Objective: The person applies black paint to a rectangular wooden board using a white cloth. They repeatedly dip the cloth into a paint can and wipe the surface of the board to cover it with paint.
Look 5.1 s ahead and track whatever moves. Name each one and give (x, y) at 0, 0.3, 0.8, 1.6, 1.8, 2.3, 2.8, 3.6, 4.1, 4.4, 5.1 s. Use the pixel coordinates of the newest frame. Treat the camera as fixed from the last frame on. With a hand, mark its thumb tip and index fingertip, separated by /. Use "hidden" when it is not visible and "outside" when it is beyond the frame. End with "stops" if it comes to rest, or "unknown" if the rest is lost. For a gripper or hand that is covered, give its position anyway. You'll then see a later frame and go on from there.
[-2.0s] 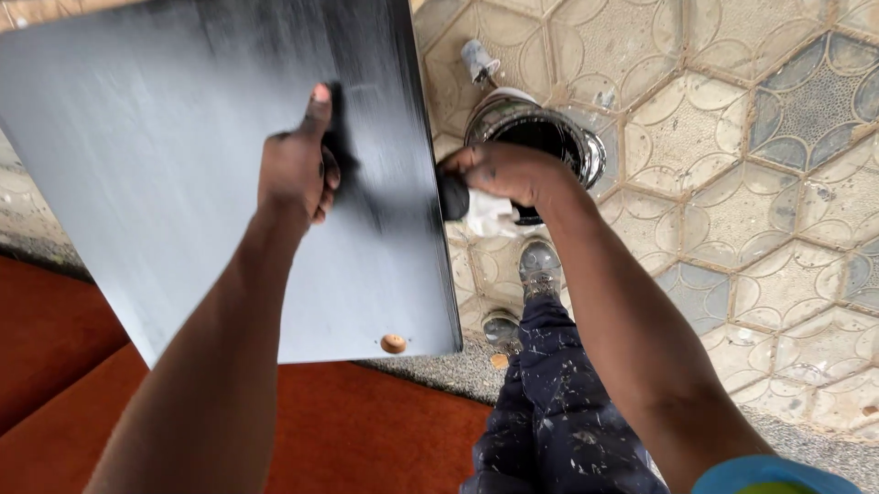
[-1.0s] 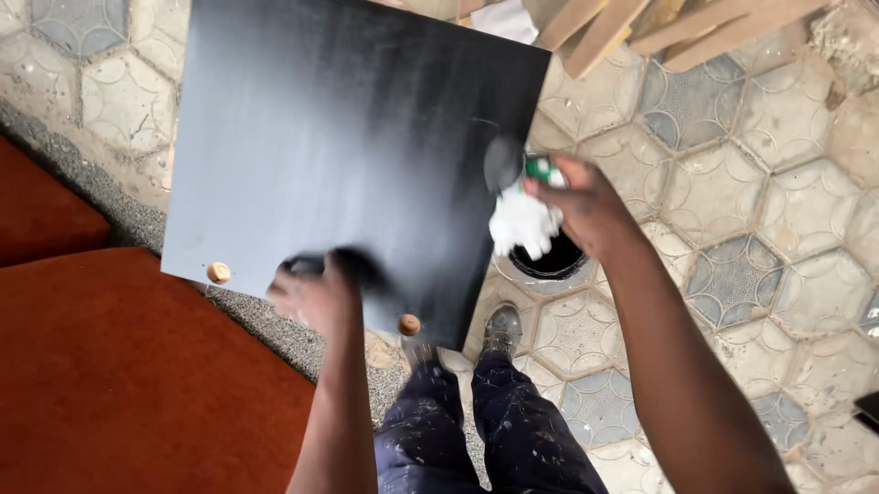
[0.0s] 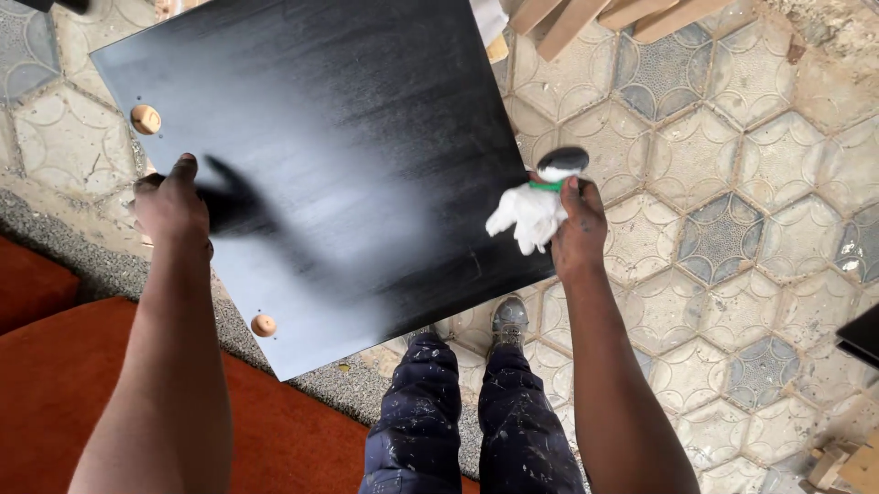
black wooden board: (323, 158) (331, 160) (341, 160) (386, 210) stops
white cloth paint pad with green tie: (543, 199) (539, 145) (553, 164) (558, 260) (554, 250) (533, 223) (561, 239) (572, 259) (553, 261) (582, 287) (559, 268)
left hand: (186, 155)/(166, 176) (202, 168)/(179, 197) (194, 159)/(209, 200) (555, 269)/(559, 268) (568, 317)/(566, 299) (556, 309)/(538, 288) (528, 292)/(521, 279) (499, 278)/(505, 273) (496, 276)/(510, 270) (501, 280)/(514, 273) (508, 284)/(511, 278)
right hand: (569, 176)/(563, 180) (570, 119)/(547, 116) (585, 142)/(558, 133) (566, 245)/(571, 239) (547, 239)/(567, 225) (540, 219)/(545, 224) (548, 223)/(544, 220) (553, 246)/(553, 243) (545, 259)/(548, 248) (562, 269)/(563, 271) (541, 258)/(547, 244)

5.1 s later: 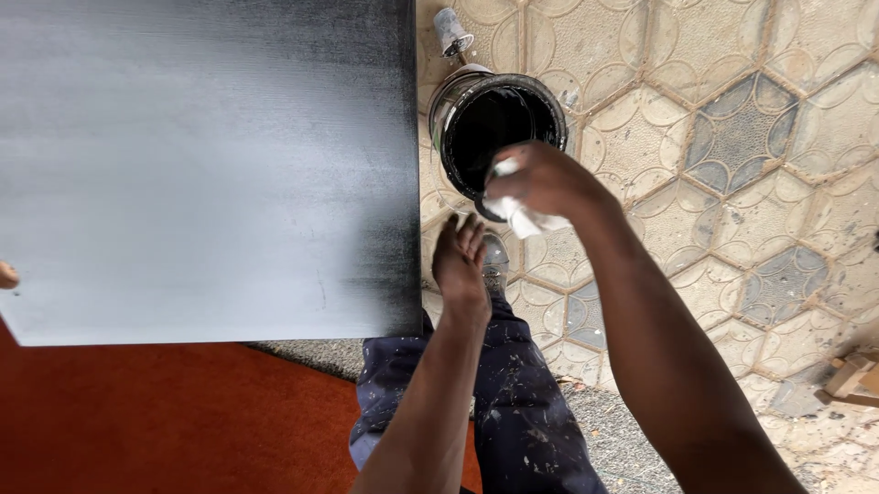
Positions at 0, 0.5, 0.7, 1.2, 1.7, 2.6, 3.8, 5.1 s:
black wooden board: (203, 158) (203, 158) (181, 112) (194, 94) (169, 73) (142, 47) (141, 39) (166, 129)
white cloth paint pad with green tie: (510, 200) (520, 258) (489, 279) (467, 349) (472, 325) outside (476, 299) (466, 360)
left hand: (447, 228)/(457, 219) (339, 127)/(367, 150) outside/(316, 54) outside/(301, 10) outside/(286, 40) outside/(286, 60) outside/(288, 45) outside/(277, 50)
right hand: (480, 190)/(495, 168) (520, 222)/(511, 204) (494, 249)/(487, 230) (460, 336)/(455, 311) (452, 296)/(452, 296) outside (462, 291)/(457, 283) (451, 332)/(452, 321)

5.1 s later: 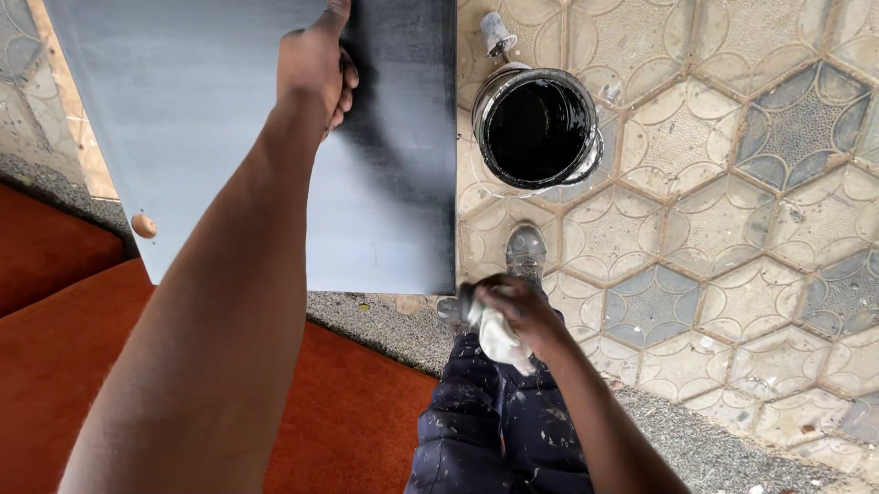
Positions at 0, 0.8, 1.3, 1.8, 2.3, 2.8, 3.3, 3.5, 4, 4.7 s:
black wooden board: (268, 123) (277, 93) (275, 91) (274, 94) (279, 95) (287, 95) (299, 90) (287, 80) (262, 85) (233, 72)
white cloth paint pad with green tie: (492, 325) outside outside (572, 25) (540, 44) (329, 25) outside outside (443, 202) (505, 103)
left hand: outside/(351, 63) outside/(360, 63) outside/(351, 49) outside/(350, 44) outside/(352, 71) (269, 204)/(248, 192) (264, 95)/(140, 102) (270, 95)/(136, 53) (232, 47)/outside outside
right hand: (479, 299)/(482, 293) outside outside (529, 15)/(516, 28) (533, 21)/(507, 25) outside outside outside (465, 183)/(470, 156) (542, 92)/(485, 60)

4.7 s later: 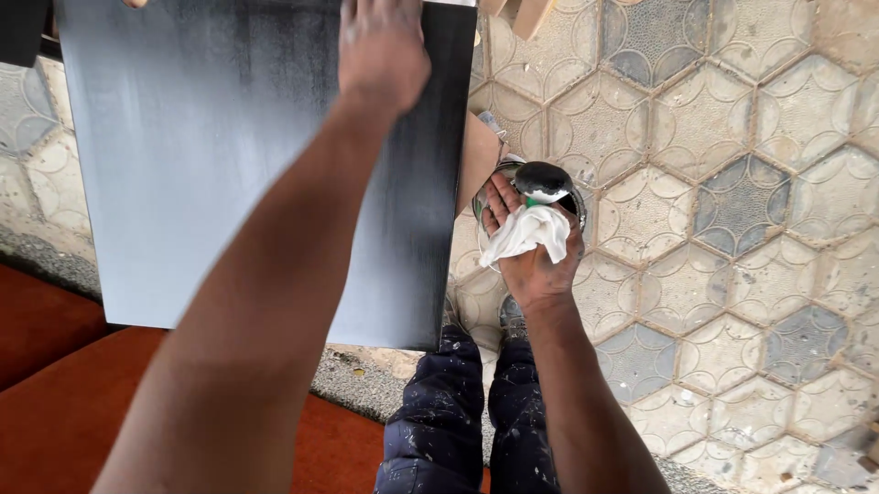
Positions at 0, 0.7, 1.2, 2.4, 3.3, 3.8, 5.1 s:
black wooden board: (268, 165) (285, 162) (285, 169) hidden (315, 185) (315, 185) (299, 166)
white cloth paint pad with green tie: (533, 215) (532, 161) (555, 79) (553, 245) (524, 222) (536, 242) (522, 292)
left hand: (414, 40)/(415, 17) (415, 24)/(419, 27) (435, 40)/(440, 40) unknown
right hand: (564, 209)/(515, 181) (560, 156)/(518, 123) (544, 70)/(571, 46) (559, 207)/(561, 216) (533, 217)/(535, 216) (524, 224)/(524, 221) (520, 281)/(523, 259)

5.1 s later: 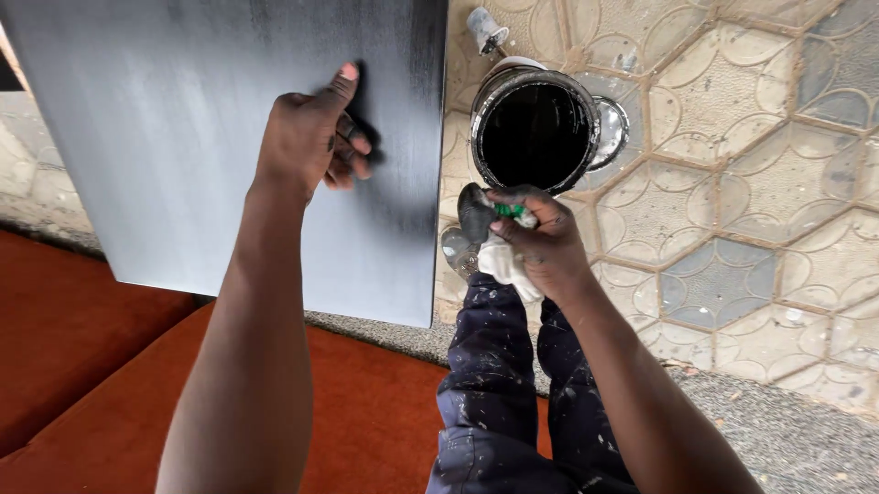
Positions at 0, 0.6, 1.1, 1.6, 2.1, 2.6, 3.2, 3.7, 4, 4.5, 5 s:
black wooden board: (240, 137) (231, 142) (239, 151) (238, 126) (236, 128) (234, 132) (244, 134) (247, 143) (248, 132) (255, 149) (247, 137)
white cloth paint pad with green tie: (497, 240) (469, 133) (452, 340) outside (470, 250) outside (472, 208) (479, 318) (521, 84) (429, 292) (429, 177)
left hand: (344, 55)/(361, 145) (326, 25)/(342, 72) (318, 22)/(328, 82) (320, 19)/(337, 123) (306, 14)/(333, 119) (306, 11)/(313, 112) (303, 16)/(332, 110) (300, 29)/(326, 127) (297, 23)/(317, 125) (285, 35)/(315, 125) (293, 37)/(318, 136)
right hand: (493, 227)/(493, 200) (469, 129)/(476, 121) (452, 332)/(455, 315) outside (445, 228)/(458, 223) outside (469, 200)/(437, 179) (471, 305)/(453, 279) (507, 33)/(528, 11) (422, 301)/(407, 285) (469, 200)/(412, 188)

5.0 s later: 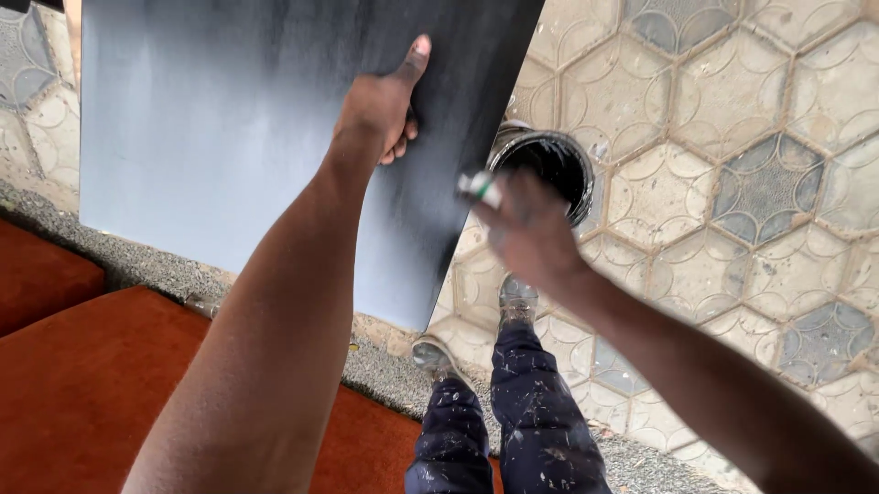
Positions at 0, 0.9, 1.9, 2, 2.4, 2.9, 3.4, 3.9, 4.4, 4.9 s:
black wooden board: (288, 117) (309, 67) (281, 81) (275, 74) (260, 68) (222, 48) (198, 50) (194, 57) (204, 52) (246, 82)
white cloth paint pad with green tie: (478, 188) (521, 167) (556, 183) (546, 160) (539, 54) outside outside outside outside (478, 128)
left hand: (428, 36)/(413, 123) (422, 26)/(419, 105) (428, 42)/(416, 118) (426, 49)/(415, 120) (404, 66)/(405, 108) outside/(286, 37) outside/(265, 27) outside/(259, 24) outside/(267, 36) outside
right hand: (506, 217)/(462, 193) (499, 141)/(492, 127) (565, 141)/(557, 132) (558, 113)/(552, 108) outside outside outside outside outside (478, 122)/(485, 92)

